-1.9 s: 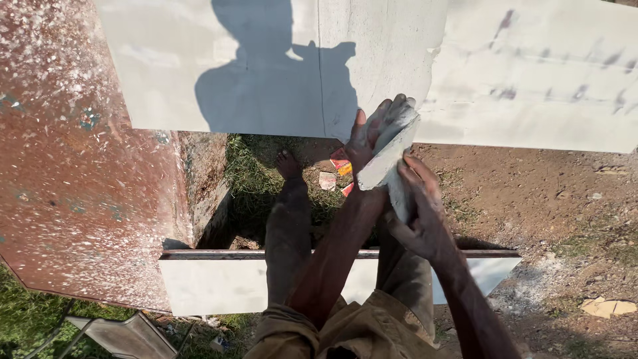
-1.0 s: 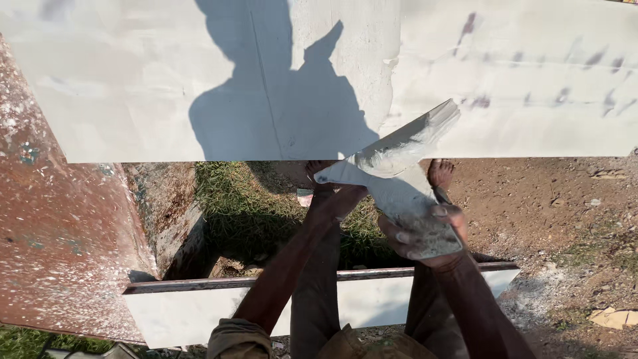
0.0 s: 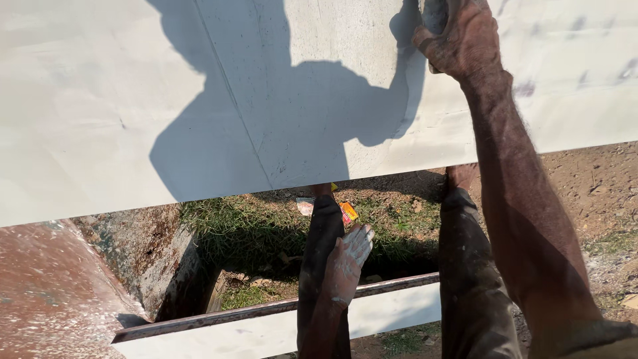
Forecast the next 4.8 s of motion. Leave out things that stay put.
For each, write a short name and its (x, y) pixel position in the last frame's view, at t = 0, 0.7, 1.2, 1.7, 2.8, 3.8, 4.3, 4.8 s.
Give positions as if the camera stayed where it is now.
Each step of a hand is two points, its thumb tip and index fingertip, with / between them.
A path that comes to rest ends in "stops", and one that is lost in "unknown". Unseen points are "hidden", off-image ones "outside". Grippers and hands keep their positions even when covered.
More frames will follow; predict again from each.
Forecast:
wide putty scraper: (435, 14) (381, 199) (375, 237) (297, 7) (313, 145) (366, 239) outside (283, 11)
lump of grey putty: hidden hidden (365, 195) (281, 239) (274, 283) (292, 224) (285, 267) (289, 280)
left hand: (337, 241)/(358, 228) (315, 223)/(331, 214) (317, 187)/(360, 159) (243, 208)/(282, 186) (241, 257)/(276, 237) (231, 202)/(277, 162) (249, 246)/(285, 224) (254, 258)/(288, 237)
right hand: (417, 41)/outside (369, 222)/(387, 191) (389, 281)/(379, 238) (299, 70)/(317, 8) (312, 186)/(326, 149) (380, 281)/(366, 232) (282, 17)/outside (258, 6)/outside

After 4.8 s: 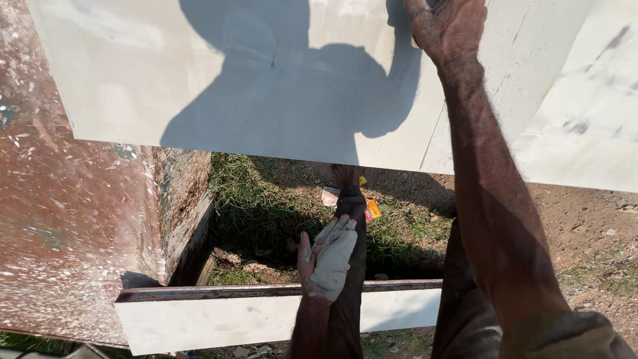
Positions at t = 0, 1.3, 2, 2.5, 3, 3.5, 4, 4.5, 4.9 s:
wide putty scraper: (423, 6) (609, 214) (558, 47) (547, 82) (464, 194) (488, 225) (494, 112) (489, 1) (484, 10)
lump of grey putty: (334, 261) (620, 181) hidden hidden hidden (465, 203) (411, 200) (385, 253) (389, 254)
left hand: (302, 235)/(336, 221) (467, 186)/(478, 175) (421, 229)/(430, 220) (419, 224)/(427, 216) (392, 219)/(398, 213) (447, 175)/(470, 166) (384, 164)/(413, 151) (363, 225)/(386, 217) (367, 223)/(390, 215)
right hand: outside outside/(567, 225) (541, 61)/(567, 38) (521, 116)/(557, 73) (447, 211)/(472, 189) (480, 268)/(497, 230) (484, 150)/(499, 119) (470, 32)/outside (464, 29)/outside

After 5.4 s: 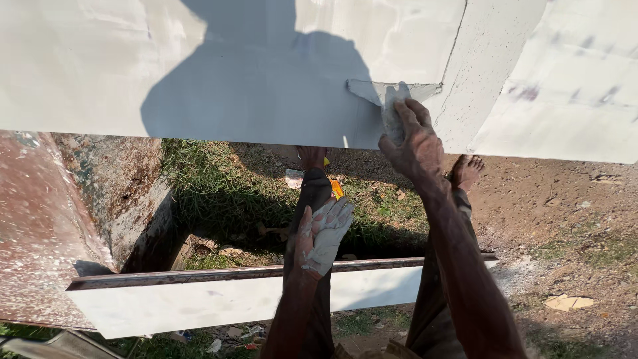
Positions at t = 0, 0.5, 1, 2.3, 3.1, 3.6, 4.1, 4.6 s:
wide putty scraper: (394, 104) (458, 216) (490, 217) (559, 11) (527, 46) (458, 163) (443, 212) (470, 211)
lump of grey putty: (327, 239) (369, 203) (473, 192) hidden hidden hidden (428, 199) (427, 192)
left hand: (305, 210)/(335, 201) (367, 163)/(395, 162) (443, 156)/(479, 125) (405, 192)/(423, 182) (409, 190)/(423, 179) (394, 195)/(397, 186) (405, 176)/(429, 171) (397, 162)/(430, 148)
right hand: (388, 143)/(405, 110) (479, 254)/(456, 206) (486, 262)/(497, 215) (543, 30)/outside (507, 89)/(537, 45) (441, 186)/(464, 162) (447, 246)/(452, 212) (467, 240)/(469, 206)

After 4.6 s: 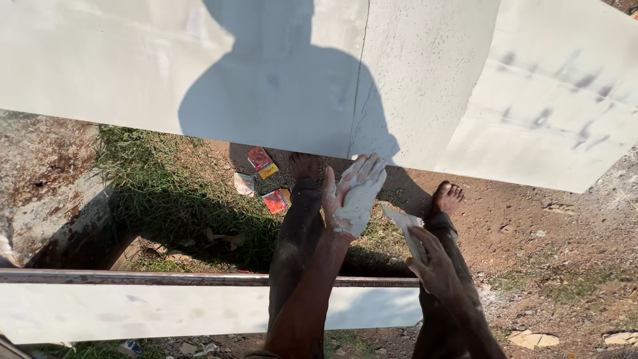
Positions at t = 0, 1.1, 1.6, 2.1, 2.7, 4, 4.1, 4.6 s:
wide putty scraper: (408, 227) outside (387, 82) (416, 225) (468, 244) (502, 43) (498, 44) (487, 68)
lump of grey putty: (359, 203) (351, 203) (327, 220) (343, 207) (444, 208) (382, 231) stops
left hand: (328, 169)/(367, 158) (333, 164)/(362, 160) (307, 186)/(338, 179) (343, 176)/(362, 175) (399, 175)/(447, 147) (368, 198)/(392, 196) (372, 196)/(397, 195) (367, 196)/(391, 191)
right hand: (402, 258)/(407, 222) (382, 8)/outside (379, 121)/(399, 85) (426, 260)/(413, 223) (464, 287)/(474, 240) (490, 51)/(504, 35) (485, 51)/(504, 32) (462, 107)/(496, 68)

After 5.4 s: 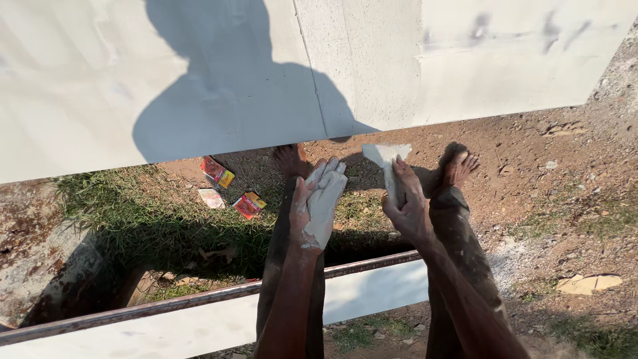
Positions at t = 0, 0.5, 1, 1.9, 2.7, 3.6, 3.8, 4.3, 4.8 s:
wide putty scraper: (390, 166) (429, 270) outside (438, 17) (381, 191) outside outside outside (352, 42)
lump of grey putty: (323, 205) (399, 243) hidden hidden (366, 189) (341, 187) (339, 186) (336, 186) (319, 205)
left hand: (298, 178)/(327, 160) (375, 206)/(400, 204) (345, 167)/(363, 154) (337, 167)/(358, 155) (332, 165)/(355, 163) (309, 149)/(341, 136) (310, 150)/(340, 136) (305, 148)/(338, 135) (286, 165)/(321, 150)
right hand: (385, 194)/(397, 155) (474, 267)/(418, 278) (439, 2)/outside (424, 64)/(445, 9) (385, 234)/(384, 189) (356, 18)/outside outside outside (354, 91)/(362, 42)

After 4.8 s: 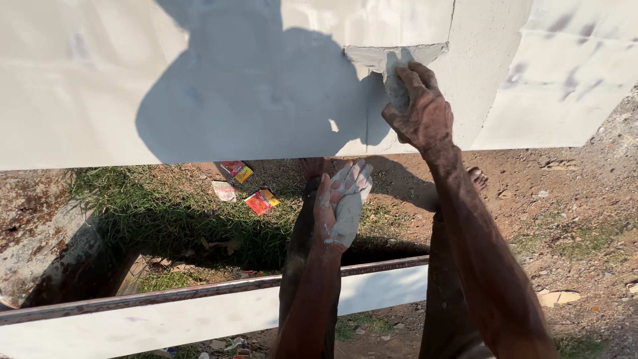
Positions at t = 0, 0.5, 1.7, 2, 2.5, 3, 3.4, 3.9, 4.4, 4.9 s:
wide putty scraper: (396, 68) (435, 208) (532, 246) (546, 57) (538, 13) (528, 19) (487, 103) (453, 167) (493, 278) (569, 21)
lump of grey putty: (347, 215) (356, 205) (499, 175) (431, 221) (416, 222) (415, 221) (417, 222) (398, 218) (469, 257) hidden
left hand: (322, 176)/(350, 163) (355, 176)/(359, 161) (452, 130)/(524, 116) (411, 179)/(444, 172) (397, 186)/(425, 182) (398, 189)/(423, 184) (400, 190)/(422, 183) (380, 184)/(402, 174) (423, 202)/(454, 203) (447, 187)/(444, 173)
right hand: (390, 112)/(404, 69) (442, 231)/(440, 201) (560, 292)/(527, 237) (537, 105)/(546, 64) (518, 16)/(533, 2) (505, 33)/outside (464, 130)/(496, 101) (434, 183)/(460, 157) (527, 283)/(480, 278) (545, 52)/(583, 8)

